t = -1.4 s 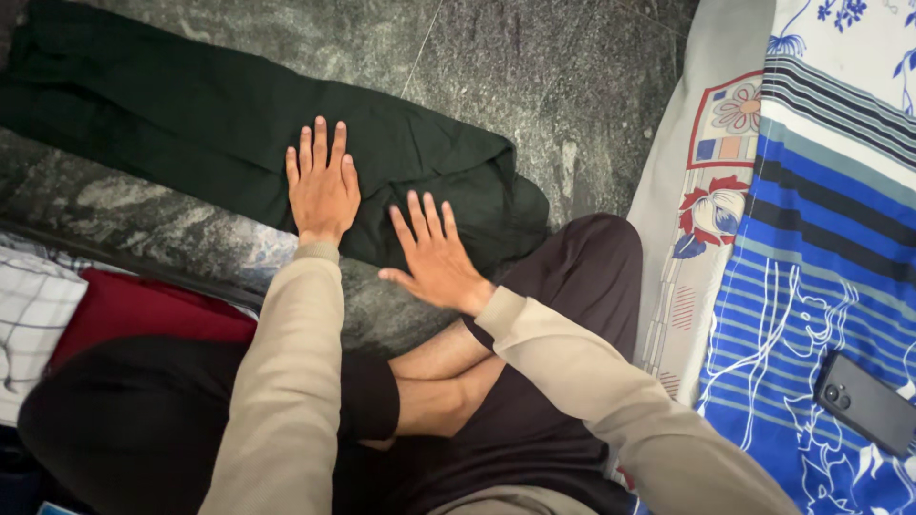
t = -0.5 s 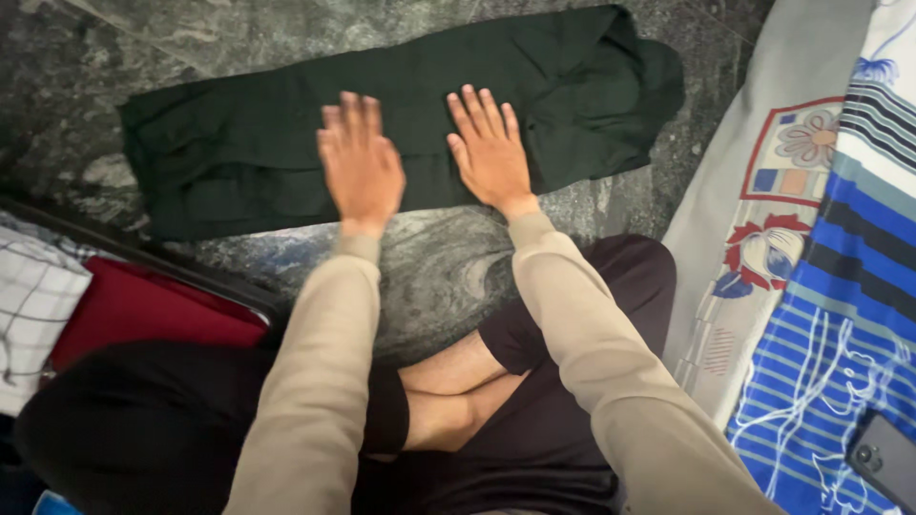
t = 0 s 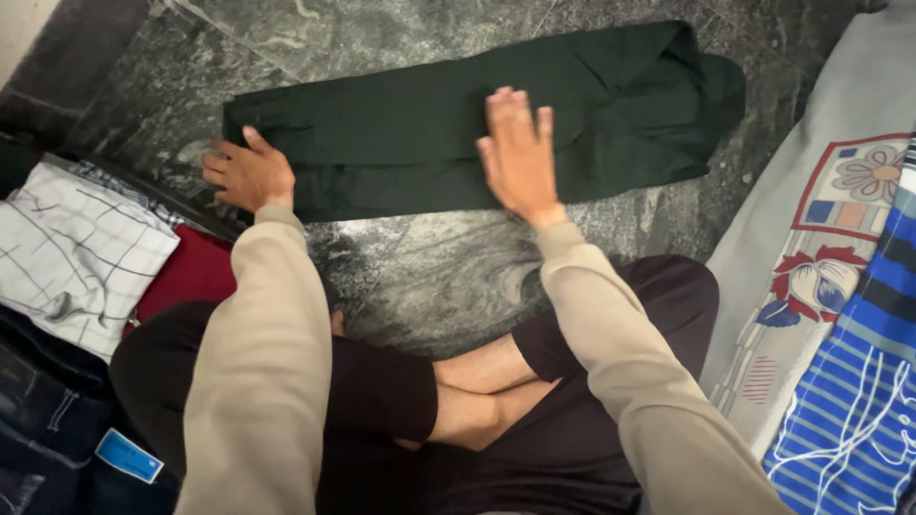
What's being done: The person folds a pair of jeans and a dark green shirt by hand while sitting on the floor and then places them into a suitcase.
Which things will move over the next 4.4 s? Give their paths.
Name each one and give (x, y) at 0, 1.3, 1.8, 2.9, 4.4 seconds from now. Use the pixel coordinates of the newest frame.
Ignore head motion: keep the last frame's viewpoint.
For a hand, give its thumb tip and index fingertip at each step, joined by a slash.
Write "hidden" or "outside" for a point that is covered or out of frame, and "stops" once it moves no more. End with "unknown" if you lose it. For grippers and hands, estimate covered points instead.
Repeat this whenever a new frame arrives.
dark green shirt: (479, 122) (548, 120) (533, 114) (519, 137) (516, 139)
left hand: (248, 134)/(209, 144) (398, 140)/(349, 90) (400, 143)/(373, 102) (399, 166)/(366, 145) (429, 189)/(410, 171)
right hand: (483, 147)/(494, 103) (426, 152)/(421, 121) (443, 164)/(441, 111) (423, 210)/(416, 176) (442, 181)/(434, 146)

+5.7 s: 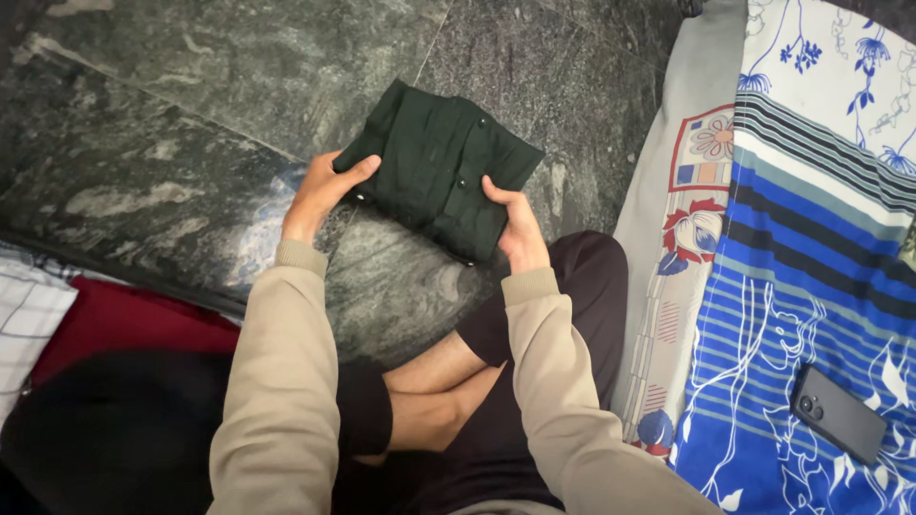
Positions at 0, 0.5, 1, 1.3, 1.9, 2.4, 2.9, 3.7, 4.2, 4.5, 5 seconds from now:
dark green shirt: (437, 169) (437, 157) (432, 142) (436, 172) (453, 196) (436, 208) (421, 228) (116, 315) outside outside outside
left hand: (373, 161)/(373, 165) (379, 138)/(358, 136) (436, 153)/(441, 119) (430, 162)/(417, 124) (393, 197)/(392, 156) (396, 182)/(398, 153) (383, 188)/(346, 162) (144, 188)/(111, 150) outside outside outside
right hand: (487, 181)/(477, 176) (491, 181)/(524, 167) (439, 174)/(464, 141) (474, 183)/(501, 159) (496, 195)/(501, 156) (460, 177)/(462, 148) (452, 192)/(487, 166) (326, 149)/(318, 114) outside outside outside

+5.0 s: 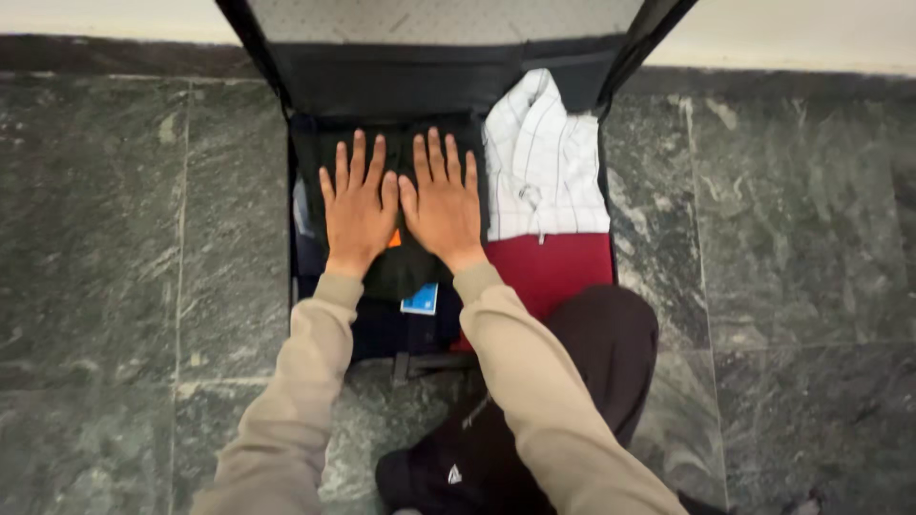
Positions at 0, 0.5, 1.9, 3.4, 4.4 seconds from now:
dark green shirt: (398, 193) (403, 171) (382, 261) stops
left hand: (394, 173)/(380, 133) (397, 196)/(373, 157) (390, 436)/(372, 398) (305, 148)/(284, 112) (378, 200)/(359, 161)
right hand: (401, 176)/(417, 133) (408, 184)/(425, 144) (452, 275)/(461, 268) (419, 167)/(425, 117) (409, 222)/(423, 174)

